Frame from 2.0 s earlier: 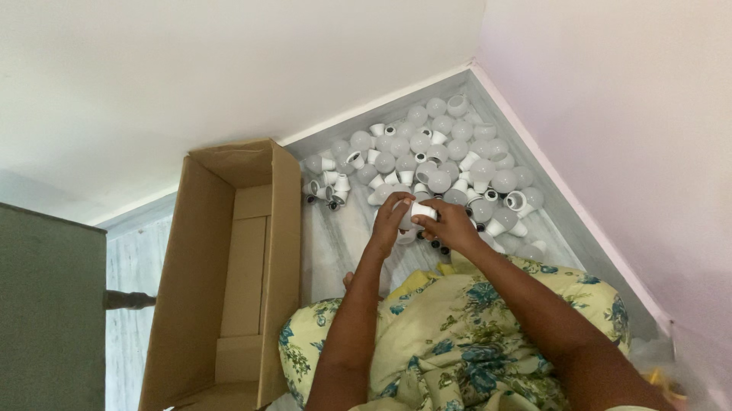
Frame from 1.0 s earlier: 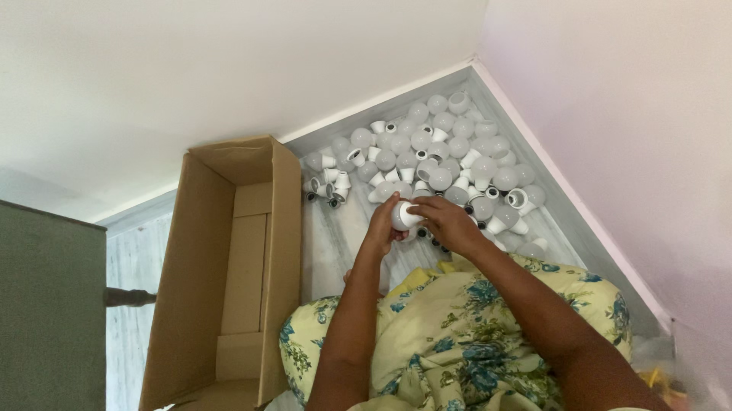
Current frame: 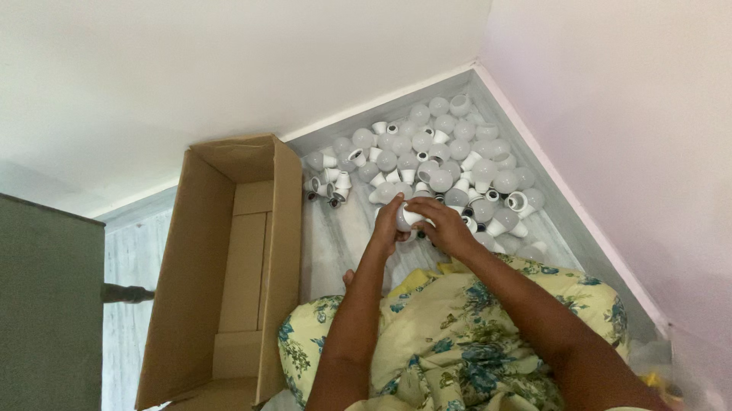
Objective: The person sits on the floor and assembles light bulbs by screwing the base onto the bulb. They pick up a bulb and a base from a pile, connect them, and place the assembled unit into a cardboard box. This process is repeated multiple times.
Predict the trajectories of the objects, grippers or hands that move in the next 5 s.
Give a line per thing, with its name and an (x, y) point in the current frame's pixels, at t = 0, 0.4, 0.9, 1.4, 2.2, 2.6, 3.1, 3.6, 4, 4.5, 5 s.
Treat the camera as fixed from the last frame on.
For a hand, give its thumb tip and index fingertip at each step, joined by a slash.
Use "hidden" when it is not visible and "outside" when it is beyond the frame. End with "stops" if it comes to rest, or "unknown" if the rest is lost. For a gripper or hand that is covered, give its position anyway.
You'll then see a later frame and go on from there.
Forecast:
frosted bulb dome: (401, 218) (402, 213) (402, 215) (402, 219) (404, 214) (404, 212) (344, 216) (347, 214) (351, 212) (354, 195) (354, 200)
white bulb base: (413, 216) (416, 210) (419, 212) (414, 219) (421, 218) (424, 210) (424, 247) (412, 251) (412, 244) stops
left hand: (399, 193)/(410, 206) (395, 192)/(411, 204) (401, 196)/(411, 199) (398, 195)/(411, 205) (410, 200)/(409, 200) (404, 196)/(411, 197) (350, 206)/(336, 213) (359, 212)/(346, 218) (360, 217)/(350, 214) (354, 207)/(342, 199) (358, 210)/(350, 198)
right hand: (415, 227)/(406, 204) (418, 219)/(415, 196) (416, 220)/(421, 209) (410, 231)/(415, 207) (417, 214)/(415, 226) (419, 214)/(418, 208) (419, 253)/(420, 236) (413, 263)/(408, 250) (426, 258)/(405, 243) (430, 211)/(427, 207) (398, 210)/(392, 200)

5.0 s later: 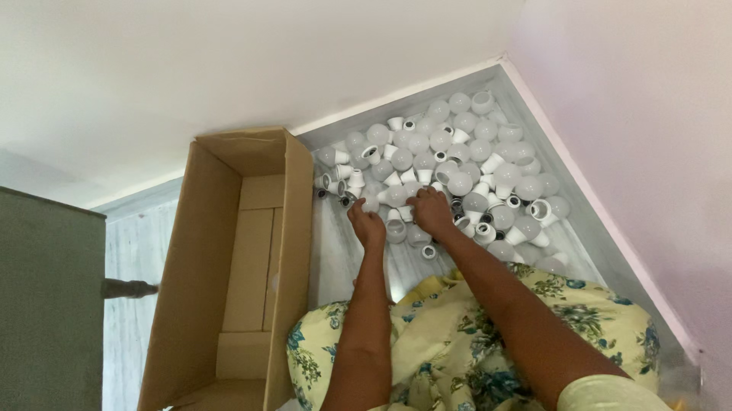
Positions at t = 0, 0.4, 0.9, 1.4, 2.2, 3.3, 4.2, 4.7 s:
frosted bulb dome: (396, 231) (396, 231) (397, 233) (419, 215) (439, 214) (433, 224) stops
white bulb base: hidden hidden (457, 203) (454, 218) (461, 212) (449, 224) (450, 220) (444, 224)
left hand: (370, 212)/(363, 198) (370, 210)/(362, 199) (397, 233)/(381, 222) (409, 219)/(417, 195) (442, 227)/(441, 189) (427, 199)/(436, 222) (427, 198)/(439, 209) (421, 195)/(435, 218)
right hand: (413, 213)/(408, 203) (407, 212)/(407, 207) (460, 203)/(460, 203) (444, 234)/(449, 204) (452, 227)/(457, 201) (451, 237)/(445, 219) (447, 233)/(448, 207) (440, 238)/(441, 213)

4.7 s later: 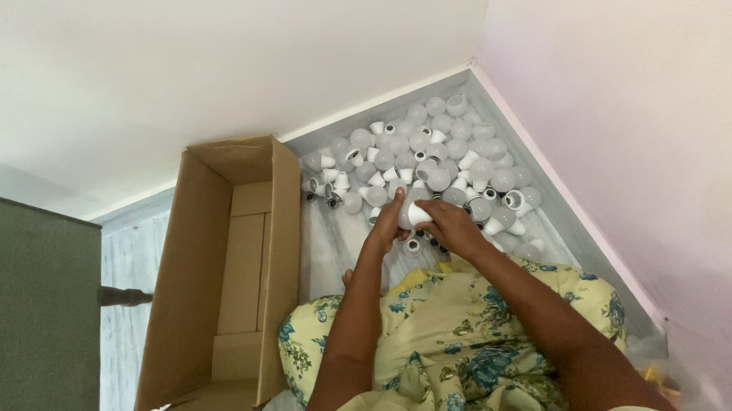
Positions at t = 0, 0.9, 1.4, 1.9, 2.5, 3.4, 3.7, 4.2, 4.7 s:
left hand: (399, 189)/(414, 211) (399, 191)/(424, 208) (401, 191)/(426, 209) (407, 195)/(422, 203) (411, 199)/(419, 204) (406, 194)/(421, 207) stops

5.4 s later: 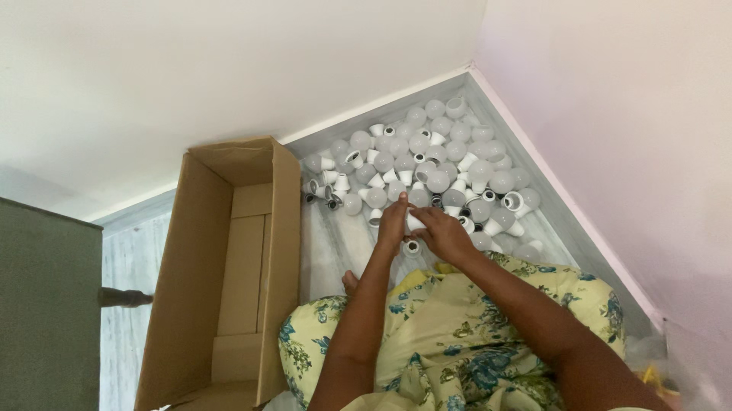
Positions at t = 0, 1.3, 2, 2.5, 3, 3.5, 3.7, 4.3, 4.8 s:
frosted bulb dome: (408, 221) (413, 212) (405, 208) (405, 219) (400, 212) (394, 203) (392, 202) (376, 212) (369, 220)
white bulb base: (416, 220) (428, 217) (432, 207) (439, 226) (416, 211) (406, 201) (410, 201) (392, 204) (384, 214)
left hand: (402, 194)/(415, 209) (422, 209)/(421, 200) (387, 194)/(408, 192) (409, 218)/(401, 200) (391, 205)/(398, 194) (389, 193)/(394, 187) (402, 198)/(395, 187) (377, 207)/(374, 193) (369, 215)/(367, 199)
right hand: (414, 233)/(412, 210) (430, 211)/(425, 210) (441, 210)/(434, 196) (451, 226)/(441, 213) (419, 221)/(415, 202) (413, 210)/(406, 194) (409, 209)/(407, 189) (462, 281)/(466, 269) (469, 308)/(474, 296)

